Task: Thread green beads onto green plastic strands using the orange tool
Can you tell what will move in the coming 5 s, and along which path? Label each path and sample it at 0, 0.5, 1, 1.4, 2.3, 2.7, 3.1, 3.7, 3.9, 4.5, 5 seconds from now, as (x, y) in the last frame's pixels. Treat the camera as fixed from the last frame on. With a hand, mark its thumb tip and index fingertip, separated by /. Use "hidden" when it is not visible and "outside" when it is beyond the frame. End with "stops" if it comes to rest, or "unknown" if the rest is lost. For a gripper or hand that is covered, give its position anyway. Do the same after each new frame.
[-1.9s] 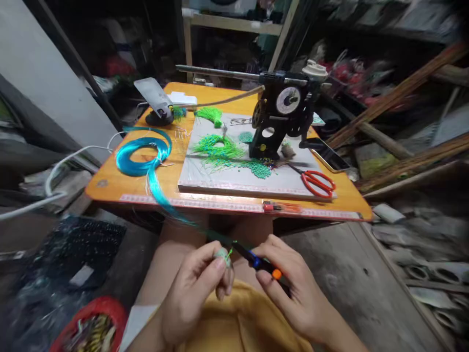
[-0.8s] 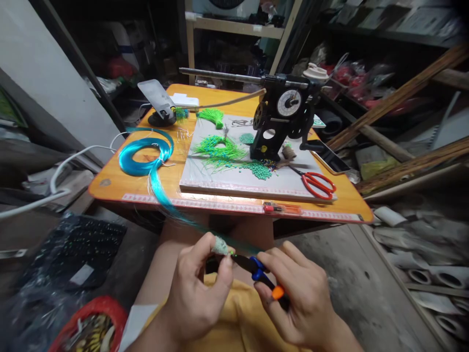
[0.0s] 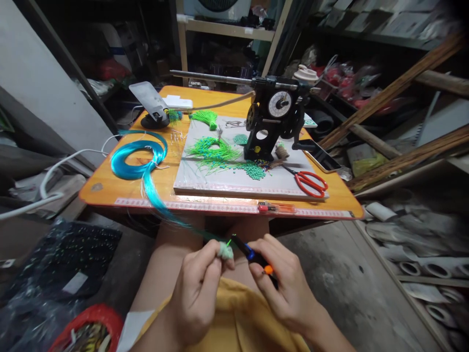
blue and black pliers: (253, 256) (341, 187) (340, 193) stops
red-handled scissors: (307, 182) (307, 182) (332, 197) (247, 288) (306, 189) (312, 185) stops
orange lighter: (276, 208) (276, 208) (276, 208) (276, 208) (276, 208) (276, 208) (259, 253) (248, 264) (249, 264) (248, 264) (281, 216)
orange needle tool: (269, 270) (343, 188) (345, 206) (259, 293) (315, 192) (289, 226) (273, 262) (252, 277) (253, 277) (253, 276) (291, 235)
green beaded strand: (229, 242) (228, 235) (222, 237) (221, 246) (216, 243) (224, 246) (232, 249) (235, 252) (236, 252) (236, 252) (231, 250)
left hand: (219, 253)/(228, 276) (228, 244)/(224, 264) (213, 242)/(213, 271) (218, 250)/(236, 260) (214, 245)/(225, 265) (212, 240)/(219, 264) (229, 255)/(223, 279) (233, 260)/(233, 283) (234, 260)/(233, 283) (236, 259)/(235, 283) (229, 256)/(227, 288)
right hand: (254, 267)/(247, 261) (330, 183)/(331, 178) (320, 197)/(325, 178) (234, 319)/(230, 293) (306, 188)/(304, 177) (275, 213)/(272, 203) (258, 245)/(242, 259) (246, 235)/(236, 270) (246, 235)/(235, 271) (247, 234)/(236, 271) (277, 220)/(272, 202)

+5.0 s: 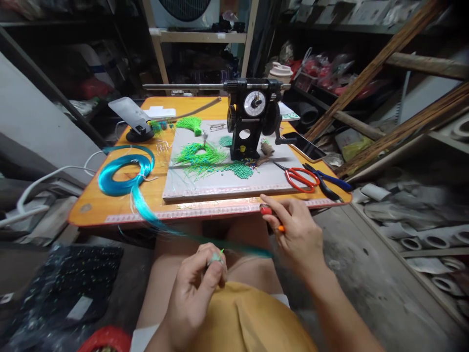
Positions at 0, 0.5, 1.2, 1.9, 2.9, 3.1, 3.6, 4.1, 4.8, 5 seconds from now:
orange lighter: (270, 211) (277, 201) stops
orange needle tool: (281, 229) (284, 242) (274, 246) (269, 227) (264, 227) (263, 228) (263, 229) (274, 223) (275, 222) (269, 223)
green beaded strand: (221, 252) (206, 237) (235, 226) (230, 209) (226, 210) stops
left hand: (219, 259)/(220, 291) (205, 232)/(216, 250) (232, 237)/(229, 228) (210, 211)/(209, 217) (201, 213)/(204, 220) stops
right hand: (265, 216)/(260, 199) (273, 219)/(261, 203) (238, 234)/(235, 236) (251, 209)/(247, 205) (249, 210)/(240, 205) (249, 210)/(240, 205) (249, 212)/(241, 205) (254, 211)/(246, 202) (256, 211)/(247, 203) (247, 213)/(242, 203)

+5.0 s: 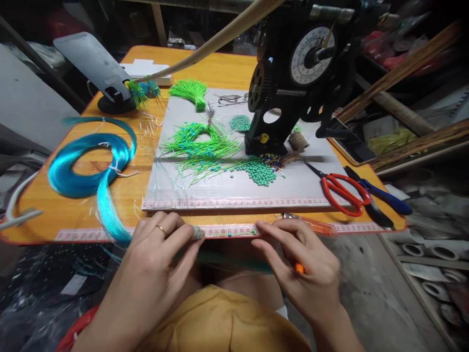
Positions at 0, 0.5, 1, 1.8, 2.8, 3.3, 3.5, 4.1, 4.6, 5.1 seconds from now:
orange needle tool: (300, 268) (324, 328) outside outside outside outside outside outside (312, 346) outside
green beaded strand: (232, 236) (246, 277) (250, 328) (242, 317) (240, 309) (235, 258) hidden hidden hidden hidden
left hand: (194, 237)/(196, 247) (233, 286)/(240, 276) (230, 319)/(237, 336) (228, 315)/(243, 329) (219, 311)/(233, 322) (236, 270)/(244, 290) unknown
right hand: (262, 238)/(258, 225) (263, 273)/(254, 268) (255, 329)/(248, 338) (254, 322)/(241, 327) (256, 314)/(248, 323) (341, 297)/(336, 318) (317, 297)/(305, 312) (285, 309)/(284, 331) (271, 304)/(268, 316) (255, 319)/(251, 334)

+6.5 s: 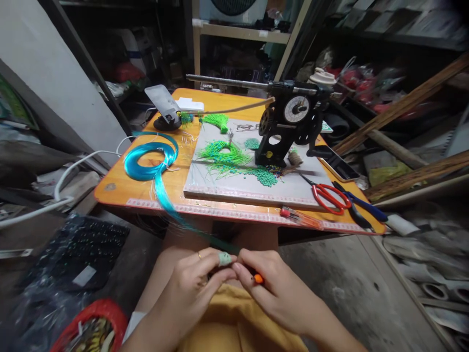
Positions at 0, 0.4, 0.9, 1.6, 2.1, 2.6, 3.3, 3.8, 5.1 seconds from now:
orange needle tool: (258, 279) (257, 174) (249, 170) (267, 254) (263, 263) (279, 254) (296, 265) (282, 258) (278, 261)
green beaded strand: hidden hidden hidden (249, 217) (246, 233) (270, 243) (281, 257) (273, 240) (266, 236)
left hand: (232, 270)/(242, 265) (220, 250)/(222, 252) (209, 230)/(210, 240) (236, 217)/(238, 218) (242, 227)/(237, 236) (247, 243)/(240, 250) (248, 250)/(236, 260) (255, 250)/(247, 256) (254, 248)/(242, 260)
right hand: (233, 268)/(244, 289) (246, 173)/(245, 176) (258, 166)/(247, 169) (269, 226)/(252, 218) (263, 237)/(249, 229) (246, 242)/(238, 241) (252, 254)/(250, 254) (259, 243)/(258, 238) (253, 242)/(252, 241)

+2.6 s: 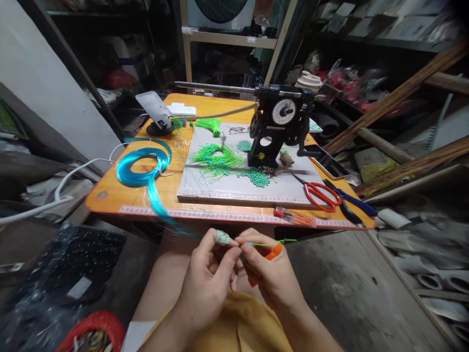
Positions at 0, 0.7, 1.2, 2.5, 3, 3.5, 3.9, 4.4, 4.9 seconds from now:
orange needle tool: (272, 254) (287, 265) (273, 259) (270, 261) (271, 263) (274, 267) stops
green beaded strand: (262, 244) (273, 258) (264, 241) (258, 238) (258, 239) (261, 239) stops
left hand: (240, 245)/(234, 252) (240, 252)/(230, 263) (247, 252)/(240, 259) (246, 250)/(235, 263) (244, 252)/(234, 265) (248, 252)/(237, 265) (247, 256)/(236, 266) (245, 256)/(235, 267) (252, 256)/(237, 265)
right hand: (239, 245)/(232, 244) (244, 256)/(242, 256) (251, 244)/(251, 240) (245, 244)/(245, 243) (244, 246)/(244, 246) (244, 249)/(243, 246) (243, 251)/(243, 248) (243, 247)/(243, 246) (244, 245)/(245, 245)

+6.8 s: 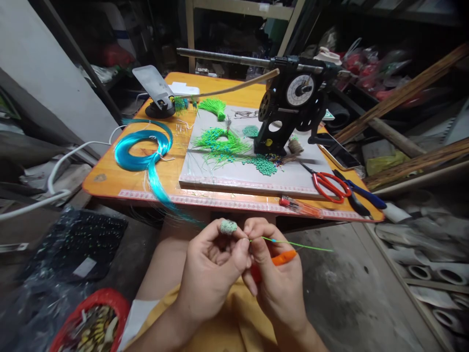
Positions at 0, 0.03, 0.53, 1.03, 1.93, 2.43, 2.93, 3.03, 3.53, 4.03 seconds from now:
green beaded strand: (280, 242) (279, 242) (274, 238) (273, 238) (273, 238) (271, 240) (271, 242) (270, 241) stops
left hand: (255, 236)/(244, 246) (256, 236)/(245, 246) (256, 246)/(240, 249) (259, 247)/(239, 250) (258, 250)/(237, 251) (257, 245)/(239, 250) (254, 249)/(237, 250) (254, 249)/(238, 250) (251, 248)/(237, 248) (250, 247)/(236, 249)
right hand: (253, 235)/(249, 242) (254, 235)/(249, 243) (250, 236)/(241, 242) (250, 237)/(245, 243) (250, 238)/(244, 244) (248, 238)/(242, 246) (248, 238)/(242, 242) (248, 238)/(242, 244) (248, 238)/(243, 243) (250, 239)/(244, 250)

